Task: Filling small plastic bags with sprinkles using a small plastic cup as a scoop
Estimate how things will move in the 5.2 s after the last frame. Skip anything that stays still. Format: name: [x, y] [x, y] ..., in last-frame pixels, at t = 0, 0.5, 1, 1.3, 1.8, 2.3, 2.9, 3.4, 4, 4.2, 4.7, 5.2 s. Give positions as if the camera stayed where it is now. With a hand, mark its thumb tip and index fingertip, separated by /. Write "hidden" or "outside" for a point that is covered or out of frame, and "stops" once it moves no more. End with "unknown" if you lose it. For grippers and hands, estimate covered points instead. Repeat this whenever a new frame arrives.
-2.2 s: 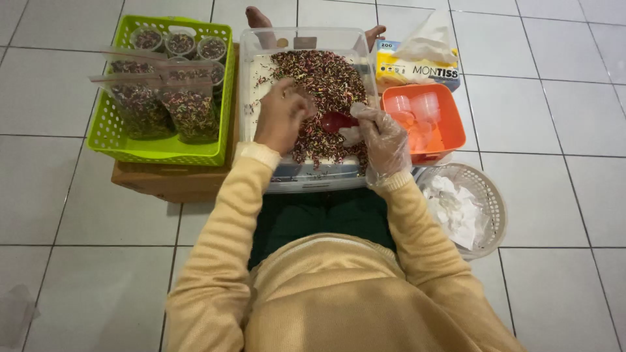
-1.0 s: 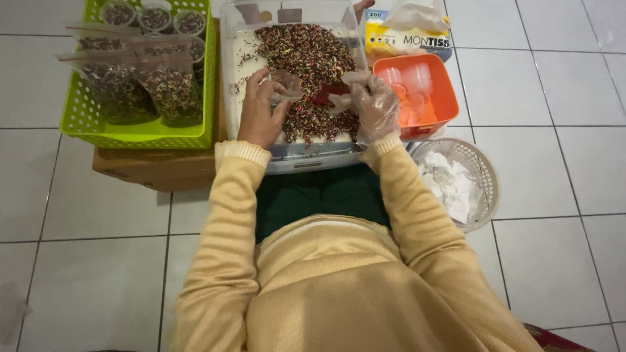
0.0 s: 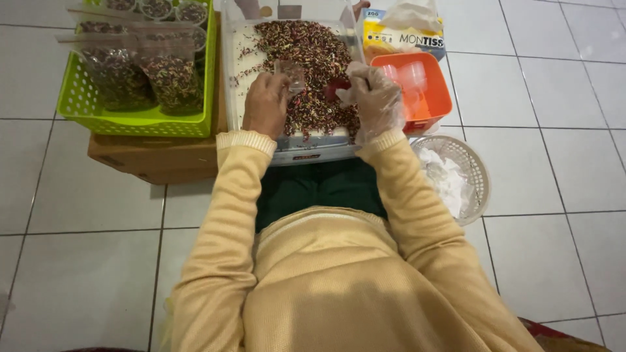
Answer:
dark red plastic spoon: [338, 87] [333, 79] [340, 67] [348, 81] [339, 79] [334, 70] [340, 90] [324, 71] [341, 95] [338, 90] [325, 70] [337, 93]
right hand: [361, 72]/[353, 82] [364, 70]/[356, 83] [371, 67]/[363, 65] [366, 72]/[360, 71] [368, 75]/[358, 70] [363, 69]/[357, 71] [366, 78]/[359, 81] [350, 72]/[346, 74] [361, 82]/[352, 87] [368, 80]/[368, 88] [357, 72]/[348, 73] [358, 81]/[351, 85]

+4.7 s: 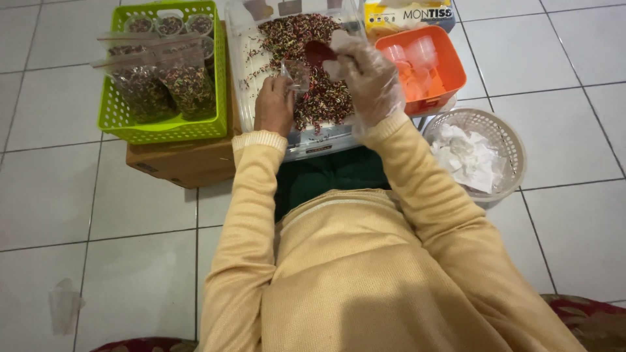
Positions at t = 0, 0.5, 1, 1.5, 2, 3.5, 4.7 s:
dark red plastic spoon: [320, 53] [338, 76] [327, 57] [339, 68] [335, 75] [326, 70] [335, 72]
right hand: [351, 49]/[342, 52] [358, 61]/[351, 65] [362, 47]/[355, 50] [363, 55]/[361, 59] [359, 62]/[351, 61] [356, 57]/[355, 63] [367, 55]/[361, 61]

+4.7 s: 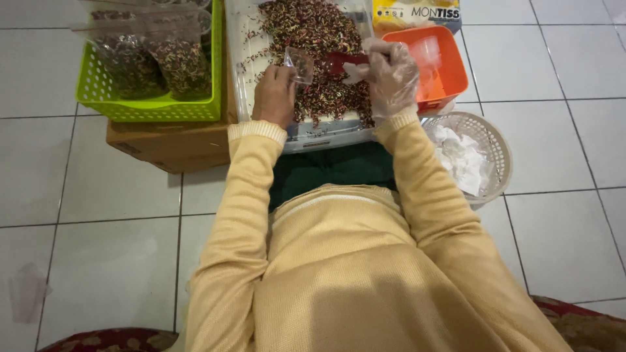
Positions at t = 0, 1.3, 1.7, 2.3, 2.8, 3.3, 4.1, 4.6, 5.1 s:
dark red plastic spoon: [342, 62] [356, 95] [355, 113] [360, 76] [357, 70] [343, 53] [349, 72] [334, 47] [342, 78]
right hand: [378, 47]/[370, 53] [389, 66]/[387, 82] [366, 77]/[372, 83] [383, 63]/[379, 74] [392, 65]/[383, 72] [368, 56]/[362, 58] [382, 58]/[367, 58] [362, 53]/[353, 49] [372, 60]/[366, 72]

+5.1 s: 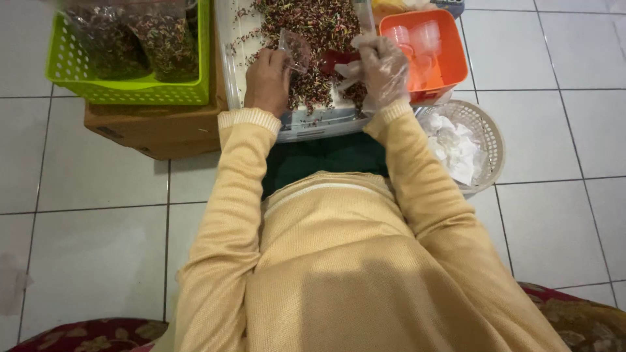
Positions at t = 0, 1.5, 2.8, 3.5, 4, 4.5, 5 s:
dark red plastic spoon: [337, 61] [330, 43] [334, 35] [341, 66] [339, 42] [343, 45] [340, 57]
right hand: [370, 42]/[363, 55] [369, 33]/[358, 41] [373, 26]/[363, 36] [381, 45]/[371, 48] [379, 30]/[370, 41] [375, 27]/[366, 41] [365, 41]/[358, 42]

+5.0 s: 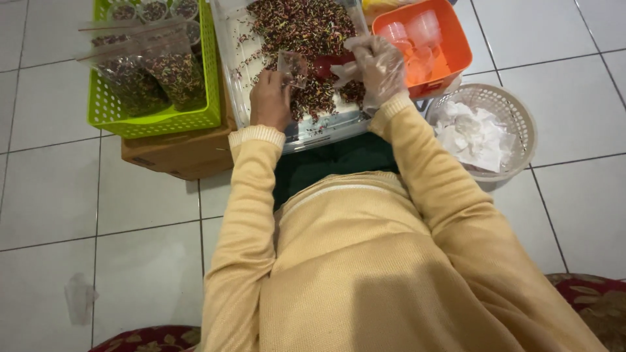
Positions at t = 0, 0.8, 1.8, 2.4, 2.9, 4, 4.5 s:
dark red plastic spoon: [329, 65] [348, 47] [322, 30] [316, 39] [313, 28] [305, 30] [303, 23]
left hand: [288, 88]/[285, 78] [288, 88]/[286, 76] [288, 85]/[283, 63] stops
right hand: [351, 45]/[344, 47] [372, 31]/[364, 39] [359, 11]/[346, 27] [339, 25]/[326, 24] [344, 16]/[336, 17] [339, 18]/[329, 21] [334, 18]/[326, 23]

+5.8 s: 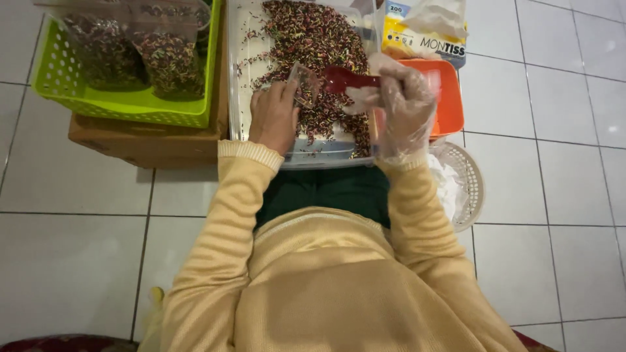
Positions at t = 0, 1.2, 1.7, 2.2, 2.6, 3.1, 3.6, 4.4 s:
dark red plastic spoon: [343, 80] [333, 89] [346, 104] [349, 95] [360, 102] [351, 112] [346, 93] [361, 110]
left hand: [298, 112]/[296, 81] [297, 112]/[298, 85] [296, 114]/[299, 88] [295, 113]/[297, 87] [297, 113]/[298, 88] [295, 115]/[298, 90] [292, 116]/[300, 88] [290, 100]/[299, 87]
right hand: [385, 75]/[375, 79] [369, 88]/[358, 87] [372, 94]/[364, 98] [393, 89]/[382, 93] [394, 94]/[380, 101] [386, 103]/[378, 118] [369, 97]/[368, 92] [402, 97]/[393, 104]

